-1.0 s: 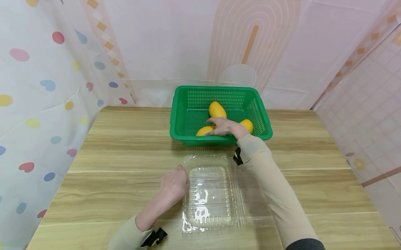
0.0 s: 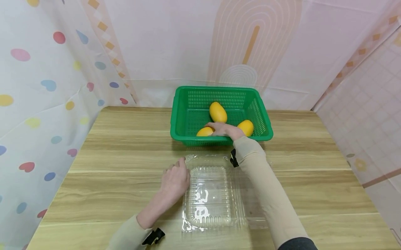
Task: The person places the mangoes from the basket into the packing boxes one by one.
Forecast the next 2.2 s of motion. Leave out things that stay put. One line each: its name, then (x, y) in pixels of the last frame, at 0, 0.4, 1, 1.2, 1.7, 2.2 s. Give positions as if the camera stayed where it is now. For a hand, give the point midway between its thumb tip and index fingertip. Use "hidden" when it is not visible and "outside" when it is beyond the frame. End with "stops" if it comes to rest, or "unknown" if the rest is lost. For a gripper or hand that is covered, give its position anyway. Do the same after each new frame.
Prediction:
yellow mango: (210, 133) (210, 133) (212, 130) (213, 128) (217, 118) (219, 116)
right hand: (195, 131) (197, 132) (199, 129) (200, 126) (204, 113) (206, 110)

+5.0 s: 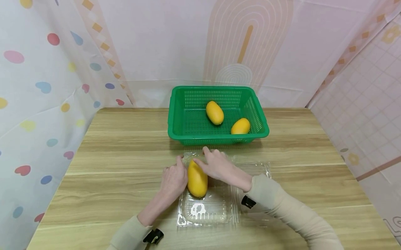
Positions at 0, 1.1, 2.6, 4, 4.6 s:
yellow mango: (241, 127) (241, 127) (236, 125) (234, 117) (230, 113)
right hand: (191, 158) (224, 109) (221, 124) (221, 112) (217, 110)

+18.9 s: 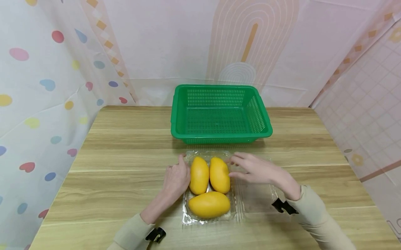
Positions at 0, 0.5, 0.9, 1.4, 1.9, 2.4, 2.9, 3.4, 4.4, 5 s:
clear plastic clamshell box: (232, 187) (233, 186) (233, 186) (233, 186) (236, 185) (236, 183) (227, 181) (215, 182) (212, 186) (211, 186)
right hand: (218, 168) (253, 152) (261, 164) (261, 166) (268, 158) (266, 146) (251, 135) (223, 148) (202, 168) (217, 157)

